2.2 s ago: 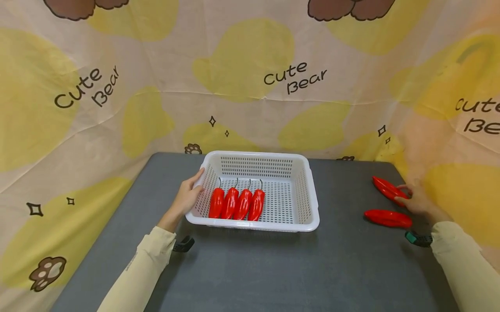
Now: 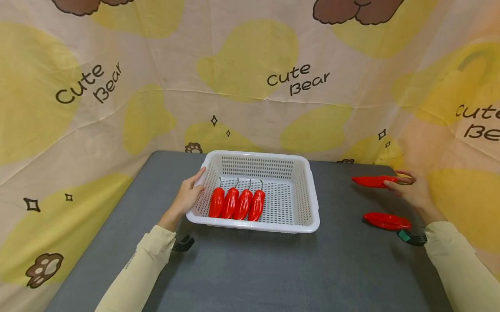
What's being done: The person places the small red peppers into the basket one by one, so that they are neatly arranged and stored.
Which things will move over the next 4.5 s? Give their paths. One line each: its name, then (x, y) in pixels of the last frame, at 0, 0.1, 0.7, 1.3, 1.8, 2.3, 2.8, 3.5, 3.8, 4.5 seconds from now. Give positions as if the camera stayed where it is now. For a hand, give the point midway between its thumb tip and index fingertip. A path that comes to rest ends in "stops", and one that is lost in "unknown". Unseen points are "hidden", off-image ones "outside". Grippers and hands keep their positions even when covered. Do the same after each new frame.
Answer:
small red pepper: (376, 181) (375, 180) (373, 173) (374, 174) (361, 172) (346, 172) (333, 172) (314, 177) (300, 183) (283, 194)

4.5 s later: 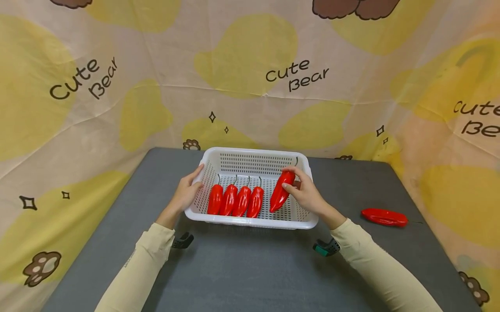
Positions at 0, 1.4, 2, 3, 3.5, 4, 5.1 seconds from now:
small red pepper: (282, 191) (271, 203) stops
right hand: (278, 178) (268, 195) (265, 198) (263, 197) (262, 197) (261, 196) (265, 192)

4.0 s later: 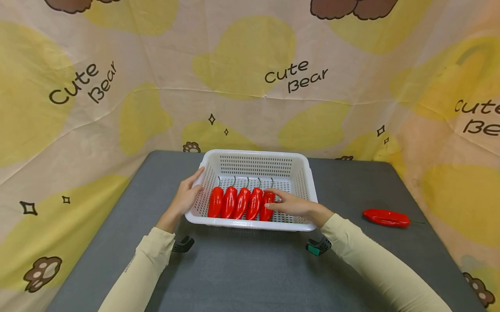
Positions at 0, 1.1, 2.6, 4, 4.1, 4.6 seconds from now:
right hand: (262, 198) (265, 194) (318, 183) (391, 208) stops

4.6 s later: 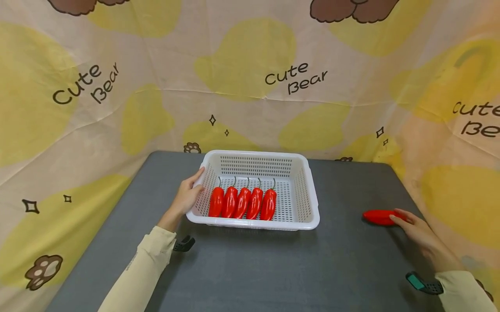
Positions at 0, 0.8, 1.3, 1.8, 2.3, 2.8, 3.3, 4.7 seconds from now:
small red pepper: (385, 218) (377, 217) (370, 212) (361, 206) (352, 201) (341, 195) (336, 192) (315, 187)
right hand: (393, 211) (373, 210) (367, 204) (358, 197) (350, 193) (339, 189) (334, 183) (314, 178)

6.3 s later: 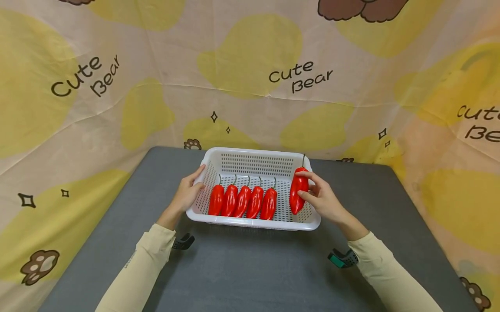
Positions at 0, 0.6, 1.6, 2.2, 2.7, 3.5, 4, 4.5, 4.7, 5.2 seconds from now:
small red pepper: (298, 191) (291, 193) (283, 198) (282, 199) (281, 202) stops
right hand: (294, 184) (285, 185) (277, 189) (276, 189) (274, 192) (272, 199) (271, 201) (275, 188) (277, 184) (283, 178)

